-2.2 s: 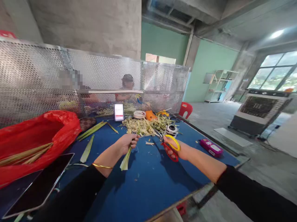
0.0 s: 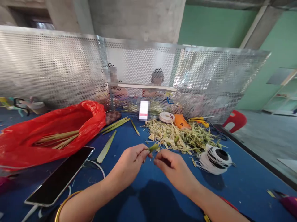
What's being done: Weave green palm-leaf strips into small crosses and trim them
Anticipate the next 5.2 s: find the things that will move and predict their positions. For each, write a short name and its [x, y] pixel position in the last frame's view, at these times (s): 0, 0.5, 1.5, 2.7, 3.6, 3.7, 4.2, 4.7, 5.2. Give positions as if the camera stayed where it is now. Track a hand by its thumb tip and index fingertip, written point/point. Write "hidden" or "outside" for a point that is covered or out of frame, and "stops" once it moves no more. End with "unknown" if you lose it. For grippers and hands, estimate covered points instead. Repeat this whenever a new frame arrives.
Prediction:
folded green palm-leaf strip: [145, 154] [150, 156] [150, 152] [160, 172] [149, 153] [149, 154] [129, 169] [138, 165] [130, 169]
left hand: [148, 150]/[149, 159] [147, 154]/[148, 163] [149, 152]/[147, 162] [155, 170]/[158, 176] [147, 154]/[151, 156] [147, 154]/[152, 156] [149, 162]/[154, 167] [152, 151]/[151, 156] [149, 167]/[154, 173]
right hand: [155, 161]/[157, 167] [155, 173]/[154, 182] [158, 159]/[156, 164] [162, 155]/[164, 162] [155, 171]/[150, 177] [155, 173]/[150, 179] [155, 170]/[153, 179] [160, 151]/[161, 156] [156, 165]/[156, 174]

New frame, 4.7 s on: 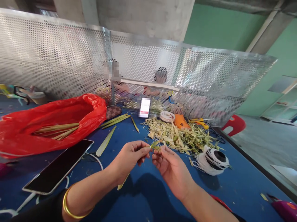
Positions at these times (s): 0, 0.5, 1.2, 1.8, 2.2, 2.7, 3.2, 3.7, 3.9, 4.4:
folded green palm-leaf strip: [137, 160] [129, 164] [153, 152] [131, 180] [134, 195] [149, 216] [135, 213] [124, 207] [135, 184] [123, 211]
left hand: [152, 147]/[151, 153] [147, 163]/[152, 169] [148, 151]/[150, 156] [151, 154]/[149, 155] [154, 164]/[154, 161] [156, 185]/[151, 174] [141, 203]/[146, 183] [149, 194]/[145, 184] [140, 185]/[143, 176] [142, 188]/[148, 191]
right hand: [160, 148]/[161, 153] [155, 161]/[155, 170] [157, 154]/[161, 155] [156, 159]/[153, 164] [153, 163]/[150, 167] [153, 170]/[151, 176] [154, 176]/[151, 181] [153, 176]/[148, 181] [152, 174]/[147, 177] [155, 179]/[151, 184]

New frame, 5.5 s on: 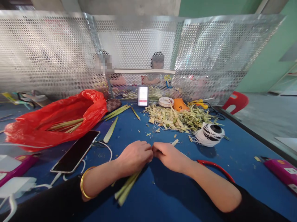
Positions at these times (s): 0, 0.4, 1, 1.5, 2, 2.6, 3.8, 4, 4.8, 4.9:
folded green palm-leaf strip: [135, 176] [139, 177] [145, 180] [148, 178] [148, 181] [148, 182] stops
left hand: [149, 156]/[149, 160] [145, 145]/[144, 150] [146, 148]/[145, 153] [151, 154]/[150, 157] [150, 160]/[150, 162] [153, 155]/[151, 160] [153, 155]/[151, 156] [152, 152]/[150, 155] stops
right hand: [156, 152]/[155, 157] [150, 159]/[152, 163] [150, 159]/[151, 164] [150, 153]/[152, 157] [150, 147]/[147, 147] [156, 155]/[156, 157] [154, 148]/[152, 149] [153, 159]/[154, 158] [152, 165]/[151, 166] [153, 153]/[149, 152]

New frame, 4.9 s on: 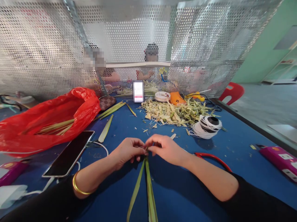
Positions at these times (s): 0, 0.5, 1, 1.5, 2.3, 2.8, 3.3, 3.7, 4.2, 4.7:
folded green palm-leaf strip: [147, 181] [147, 179] [144, 179] [145, 175] [143, 172] [137, 169] [140, 170] [139, 172] [141, 176] [141, 180]
left hand: [148, 151]/[146, 151] [143, 151]/[146, 153] [148, 155]/[149, 153] [145, 149]/[146, 150] [142, 143]/[142, 147] [138, 141]/[138, 144] [143, 136]/[141, 142] [145, 141]/[143, 146] [148, 149]/[146, 152] [149, 157]/[150, 159]
right hand: [150, 150]/[146, 149] [153, 151]/[146, 148] [153, 150]/[145, 150] [152, 148]/[149, 149] [154, 145]/[154, 148] [148, 149]/[149, 153] [148, 148]/[150, 152] [149, 148]/[151, 152] [148, 145]/[152, 150] [147, 145]/[148, 147]

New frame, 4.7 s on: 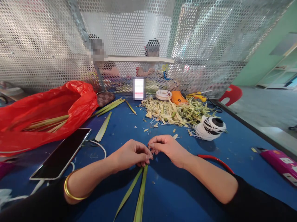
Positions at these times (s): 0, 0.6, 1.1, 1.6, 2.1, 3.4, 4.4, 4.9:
folded green palm-leaf strip: [143, 184] [142, 181] [141, 180] [143, 179] [141, 179] [142, 176] [142, 176] [139, 173]
left hand: [151, 158]/[152, 161] [150, 147]/[148, 154] [150, 148]/[149, 149] [151, 152]/[149, 152] [144, 148]/[149, 149] [141, 143]/[142, 146] [145, 136]/[142, 141] [143, 135]/[143, 139]
right hand: [149, 146]/[150, 148] [150, 149]/[151, 151] [149, 152]/[152, 156] [153, 150]/[147, 140] [152, 149]/[148, 143] [154, 144]/[153, 149] [149, 147]/[152, 153] [149, 148]/[151, 154]

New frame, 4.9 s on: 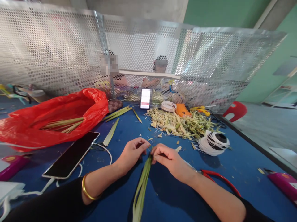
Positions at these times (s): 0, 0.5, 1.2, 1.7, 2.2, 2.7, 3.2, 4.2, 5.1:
folded green palm-leaf strip: [144, 181] [145, 179] [137, 168] [146, 156] [141, 142] [147, 137] [149, 135] [146, 147] [156, 154]
scissors with red and yellow handles: [206, 175] [206, 175] [206, 175] [205, 180] [208, 178] [201, 188] [196, 179] [188, 163] [190, 174]
left hand: [149, 143]/[149, 147] [154, 139]/[157, 148] [160, 144]/[153, 150] [165, 137]/[158, 139] [159, 128]/[154, 132] [158, 127]/[156, 129] [157, 131]/[158, 133] [151, 127]/[153, 127] [153, 131]/[153, 133]
right hand: [155, 156]/[157, 162] [163, 153]/[164, 159] [164, 159]/[164, 166] [221, 193]/[205, 173] [204, 182]/[191, 163] [211, 164]/[179, 178] [202, 157]/[172, 169] [193, 166]/[188, 161] [153, 148]/[158, 156]

